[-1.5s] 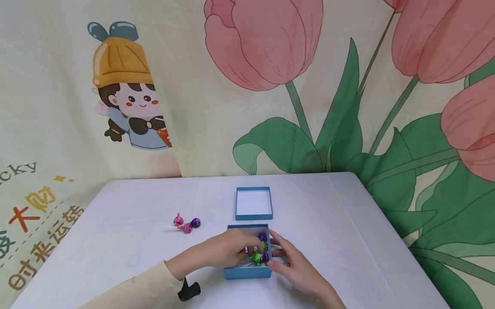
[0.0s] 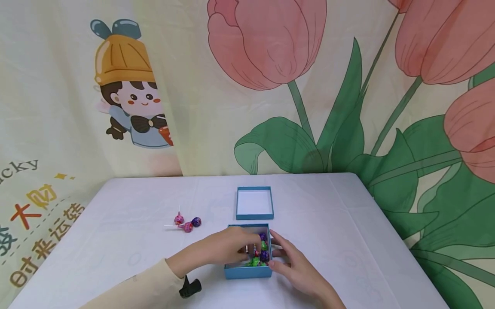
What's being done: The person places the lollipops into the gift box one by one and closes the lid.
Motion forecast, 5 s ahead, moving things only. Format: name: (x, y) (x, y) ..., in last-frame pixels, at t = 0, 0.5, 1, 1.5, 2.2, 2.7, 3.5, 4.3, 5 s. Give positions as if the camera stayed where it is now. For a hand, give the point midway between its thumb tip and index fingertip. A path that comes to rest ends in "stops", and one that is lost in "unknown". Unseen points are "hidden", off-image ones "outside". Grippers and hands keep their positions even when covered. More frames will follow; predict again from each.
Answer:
pink lollipop: (179, 220) (179, 220) (179, 220) (179, 220) (179, 220) (179, 219) (179, 220) (194, 213) (217, 222)
left hand: (240, 252) (225, 224) (196, 205) (183, 206) (174, 215) (169, 217) (169, 217) (183, 212) (204, 221)

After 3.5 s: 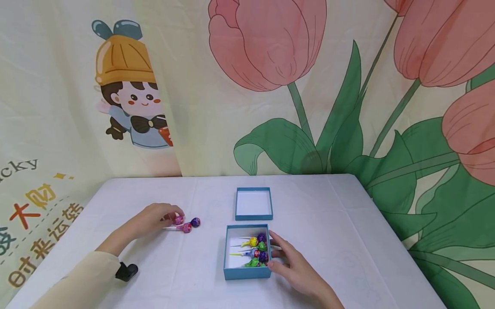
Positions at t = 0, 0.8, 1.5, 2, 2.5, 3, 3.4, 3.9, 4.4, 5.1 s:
pink lollipop: (179, 220) (194, 213) (216, 222) (228, 227) (242, 233) (250, 234) (255, 239) (254, 242) stops
left hand: (168, 217) (182, 213) (203, 221) (216, 227) (229, 231) (236, 232) (242, 236) (242, 239) stops

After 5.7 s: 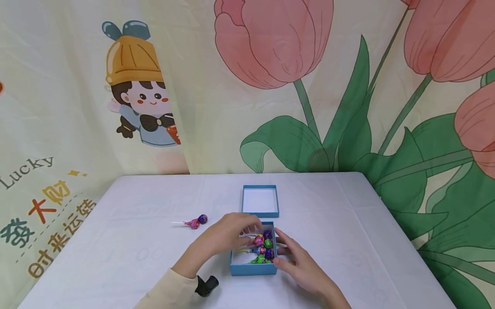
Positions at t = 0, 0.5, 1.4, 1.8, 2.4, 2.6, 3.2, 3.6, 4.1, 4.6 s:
purple lollipop: (203, 219) (203, 219) (203, 219) (202, 219) (205, 216) (206, 215) (215, 211) (222, 211) (233, 213) (245, 223)
left hand: (244, 233) (223, 213) (195, 210) (195, 217) (196, 215) (198, 213) (206, 210) (213, 212) (224, 213) (236, 223)

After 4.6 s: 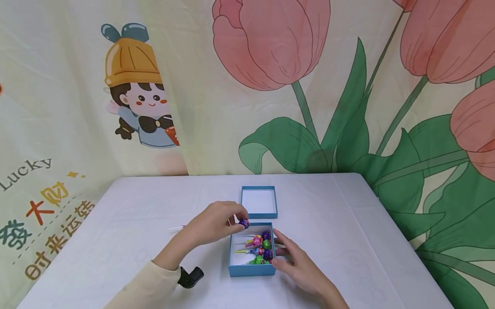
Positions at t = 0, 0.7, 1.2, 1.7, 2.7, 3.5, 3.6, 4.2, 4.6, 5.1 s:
purple lollipop: (244, 223) (257, 236) (257, 245) (257, 248) (255, 250) stops
left hand: (234, 224) (247, 236) (246, 243) (247, 246) (245, 248) (237, 235) (233, 230) (204, 212) (193, 214) (188, 216)

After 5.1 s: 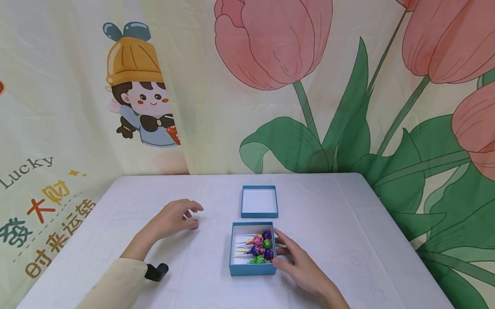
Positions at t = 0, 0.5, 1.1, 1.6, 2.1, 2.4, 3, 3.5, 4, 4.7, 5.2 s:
pink lollipop: (194, 225) (194, 225) (193, 224) (192, 225) (193, 224) (197, 222) (218, 220) (233, 222) (250, 230) (259, 247) (257, 253)
left hand: (189, 216) (186, 219) (183, 221) (182, 222) (182, 222) (187, 221) (206, 220) (222, 221) (237, 229) (246, 244) (244, 251)

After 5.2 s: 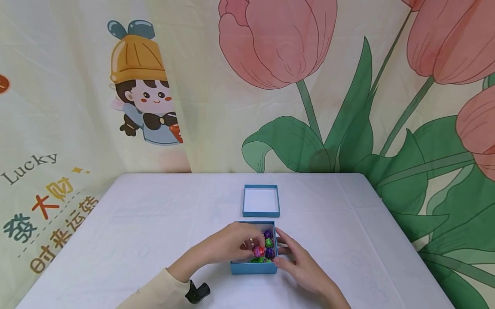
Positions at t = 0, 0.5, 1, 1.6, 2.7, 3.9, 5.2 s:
left hand: (246, 250) (245, 253) (245, 254) (243, 255) (211, 214) (222, 189) (232, 196)
right hand: (260, 238) (260, 237) (260, 237) (260, 237) (269, 232) (272, 193) (264, 195)

